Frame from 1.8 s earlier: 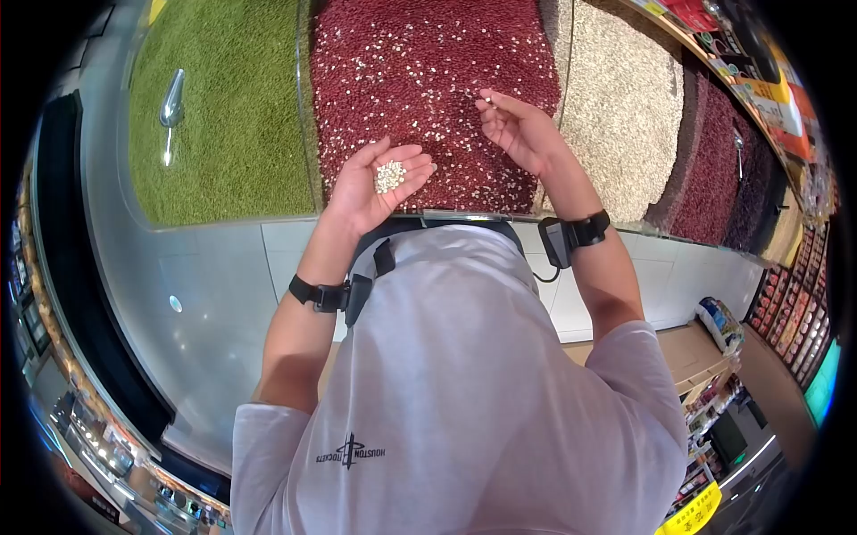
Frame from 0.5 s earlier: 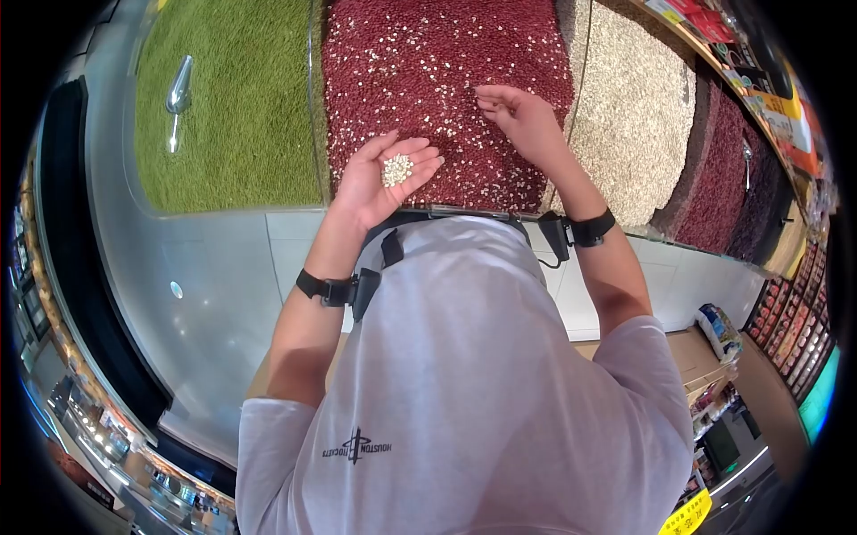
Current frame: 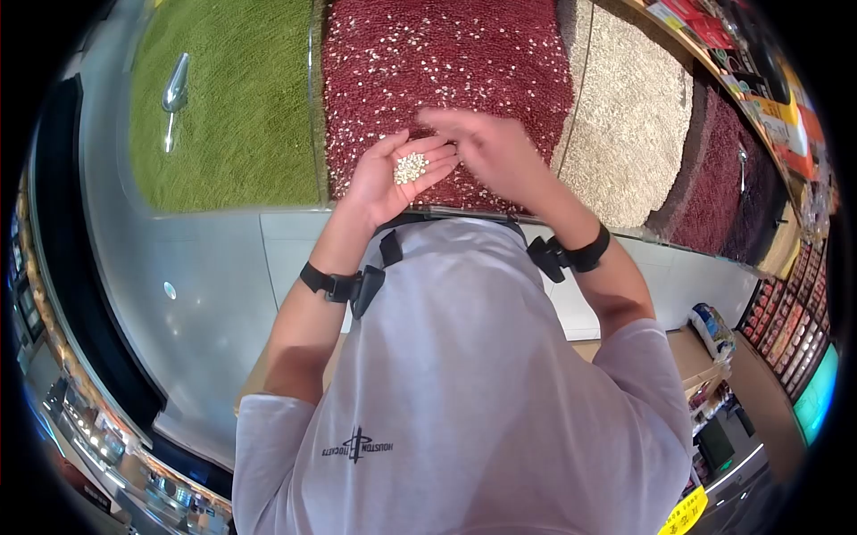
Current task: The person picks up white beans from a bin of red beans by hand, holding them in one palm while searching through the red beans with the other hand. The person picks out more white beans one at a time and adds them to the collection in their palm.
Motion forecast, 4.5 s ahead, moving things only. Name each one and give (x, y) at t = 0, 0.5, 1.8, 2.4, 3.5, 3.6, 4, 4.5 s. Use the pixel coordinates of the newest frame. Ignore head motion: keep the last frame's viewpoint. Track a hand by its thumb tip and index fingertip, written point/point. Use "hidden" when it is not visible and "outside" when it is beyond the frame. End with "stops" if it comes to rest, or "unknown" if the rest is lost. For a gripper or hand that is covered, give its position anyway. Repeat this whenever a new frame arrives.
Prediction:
handful of white beans: (410, 167) (422, 162) (398, 183) (420, 193) (395, 185) (395, 184) (399, 178) (415, 174)
left hand: (405, 130)/(442, 143) (415, 122)/(446, 127) (404, 156)/(423, 141) (420, 154)/(452, 161) (391, 145)/(426, 157) (394, 144)/(426, 155) (396, 139)/(430, 149) (413, 132)/(446, 145)
right hand: (462, 137)/(427, 115) (439, 162)/(392, 124) (498, 138)/(496, 128) (456, 187)/(448, 175) (479, 145)/(478, 138) (479, 145)/(478, 137) (492, 123)/(486, 115) (447, 171)/(438, 157)

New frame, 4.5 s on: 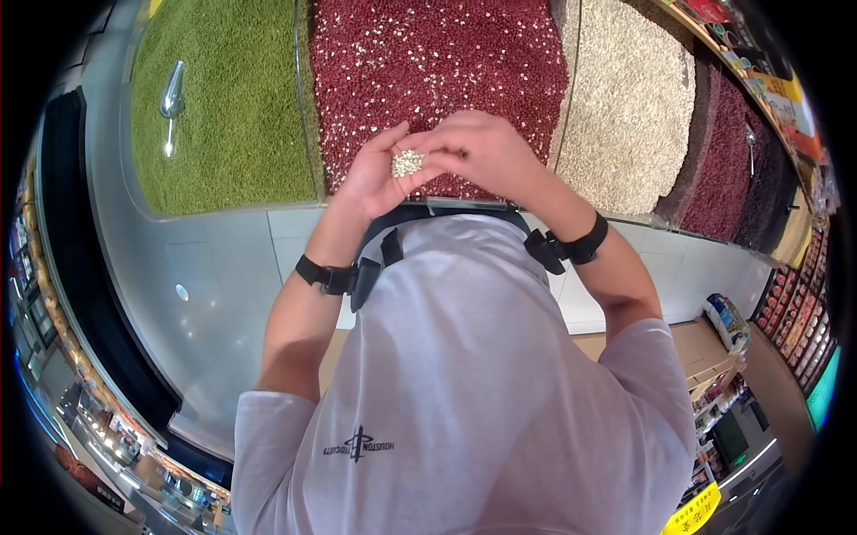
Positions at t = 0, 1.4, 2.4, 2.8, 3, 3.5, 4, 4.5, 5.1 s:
handful of white beans: (406, 163) (358, 152) (385, 136) (366, 135) (363, 135) (369, 135) (374, 135) (377, 129) (368, 131)
left hand: (401, 121)/(436, 132) (347, 114)/(380, 120) (376, 96)/(411, 101) (358, 95)/(392, 103) (355, 97)/(388, 105) unknown
right hand: (433, 156)/(423, 143) (438, 77)/(436, 68) (387, 112)/(379, 104) (421, 54)/(423, 48) (424, 55)/(426, 48) (424, 61)/(427, 52) (416, 66)/(416, 58) (394, 99)/(392, 95) (424, 59)/(428, 51)

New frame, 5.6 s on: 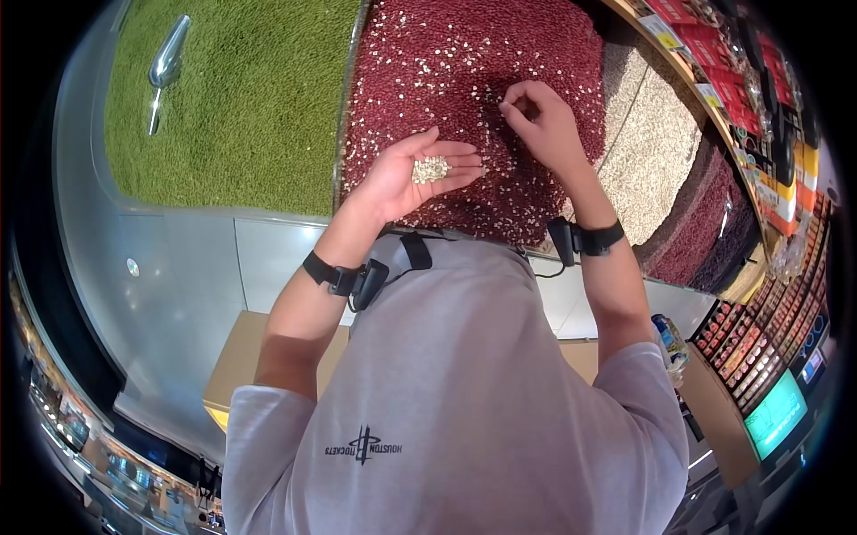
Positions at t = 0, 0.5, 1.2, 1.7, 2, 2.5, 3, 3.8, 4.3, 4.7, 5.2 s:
handful of white beans: (430, 170) (436, 174) (423, 172) (436, 174) (437, 174) (430, 172) (432, 171) (434, 174) (451, 175) (441, 177) (439, 170)
left hand: (434, 123)/(471, 146) (444, 129)/(477, 152) (428, 128)/(464, 150) (442, 129)/(476, 152) (446, 130)/(469, 149) (434, 128)/(466, 151) (435, 127)/(469, 150) (437, 127)/(471, 152) (457, 132)/(487, 155) (446, 134)/(479, 157) (445, 128)/(477, 151)
right hand: (506, 106)/(510, 98) (504, 114)/(503, 106) (488, 97)/(485, 86) (520, 107)/(512, 100) (467, 176)/(458, 162) (500, 103)/(506, 94) (495, 104)/(501, 96) (486, 101)/(490, 94) (486, 173)/(487, 161) (506, 103)/(509, 95) (500, 103)/(506, 97)

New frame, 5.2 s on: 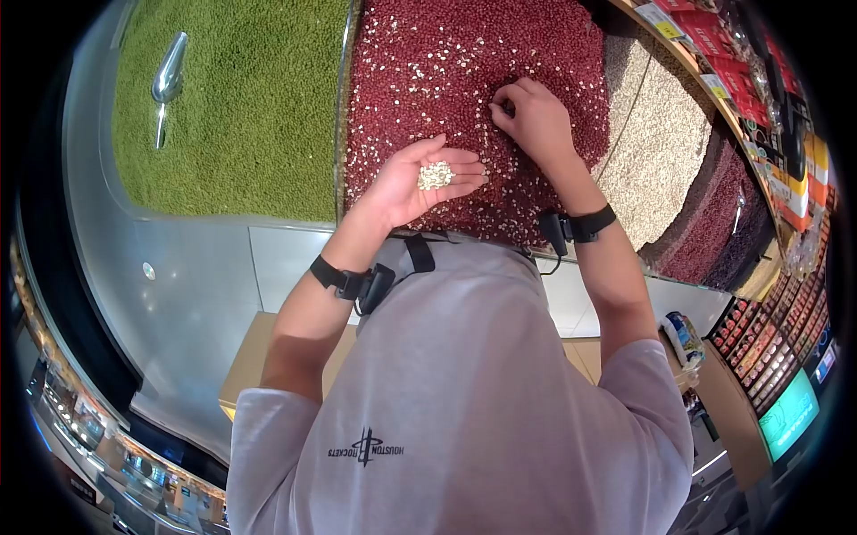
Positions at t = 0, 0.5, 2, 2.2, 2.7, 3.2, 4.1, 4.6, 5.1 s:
handful of white beans: (435, 175) (449, 177) (443, 184) (437, 185) (433, 190) (438, 203) (453, 230) (457, 254) (423, 280)
single white bean: hidden hidden hidden hidden (483, 134) (512, 127) hidden hidden hidden
left hand: (439, 133)/(473, 155) (453, 133)/(484, 154) (444, 139)/(478, 159) (444, 143)/(476, 164) (438, 148)/(471, 169) (443, 158)/(475, 181) (456, 188)/(485, 205) (467, 216)/(488, 238) (443, 244)/(458, 268)
right hand: (497, 103)/(503, 97) (476, 175)/(477, 162) (475, 178)/(470, 167) (503, 138)/(502, 131) (492, 132)/(493, 123) (519, 123)/(514, 120) (531, 454)/(530, 442) outside outside

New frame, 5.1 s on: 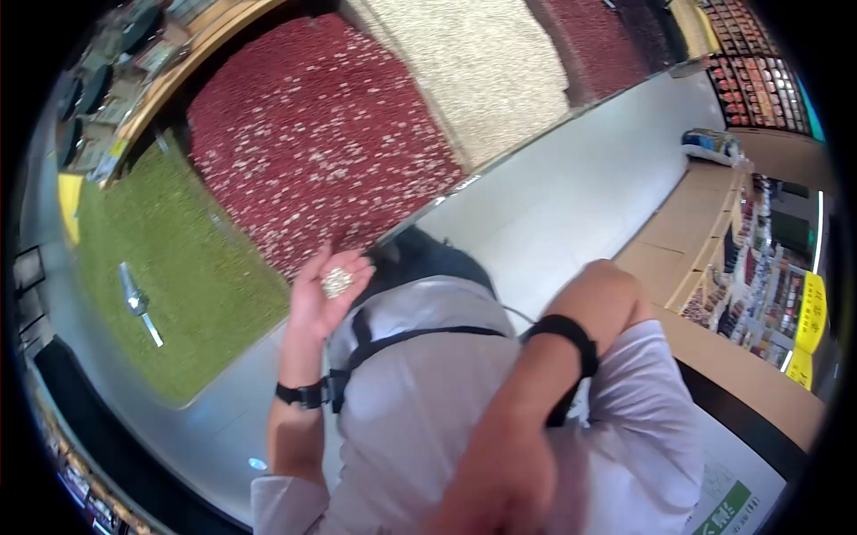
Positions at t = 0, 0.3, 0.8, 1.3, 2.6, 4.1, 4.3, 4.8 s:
handful of white beans: (336, 282) (318, 285) (330, 258) (347, 234) (343, 229) (306, 263) (307, 260) (309, 250)
left hand: (326, 244)/(353, 250) (306, 246)/(336, 253) (314, 221)/(340, 221) (320, 207)/(348, 200) (327, 201)/(356, 196) (282, 238)/(309, 229) unknown
right hand: outside outside (435, 165)/(433, 164) (437, 158)/(436, 155) (353, 172)/(352, 165) (341, 182)/(338, 172) (341, 182)/(337, 176) (341, 167)/(339, 162)

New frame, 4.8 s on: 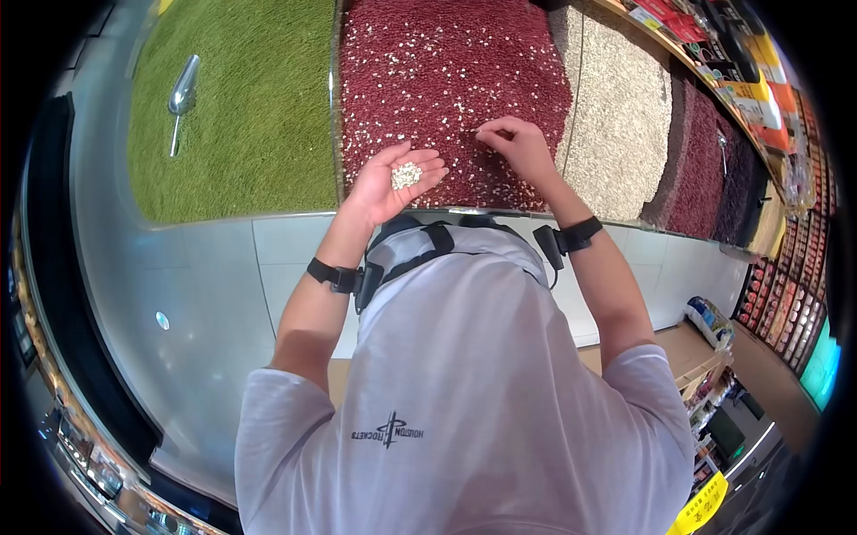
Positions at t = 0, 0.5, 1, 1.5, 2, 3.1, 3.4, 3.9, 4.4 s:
handful of white beans: (406, 175) (423, 164) (433, 170) (411, 179) (411, 177) (404, 172) (403, 169) (425, 163) (403, 172)
left hand: (405, 139)/(432, 151) (425, 128)/(451, 142) (436, 134)/(464, 150) (410, 140)/(437, 155) (412, 139)/(439, 153) (400, 132)/(429, 147) (400, 132)/(428, 145) (425, 125)/(454, 138) (401, 135)/(431, 148)
right hand: (483, 134)/(482, 128) (519, 117)/(508, 116) (471, 140)/(466, 129) (473, 111)/(469, 102) (491, 109)/(488, 106) (463, 106)/(462, 98) (464, 106)/(466, 100) (452, 148)/(446, 137) (473, 103)/(471, 99)

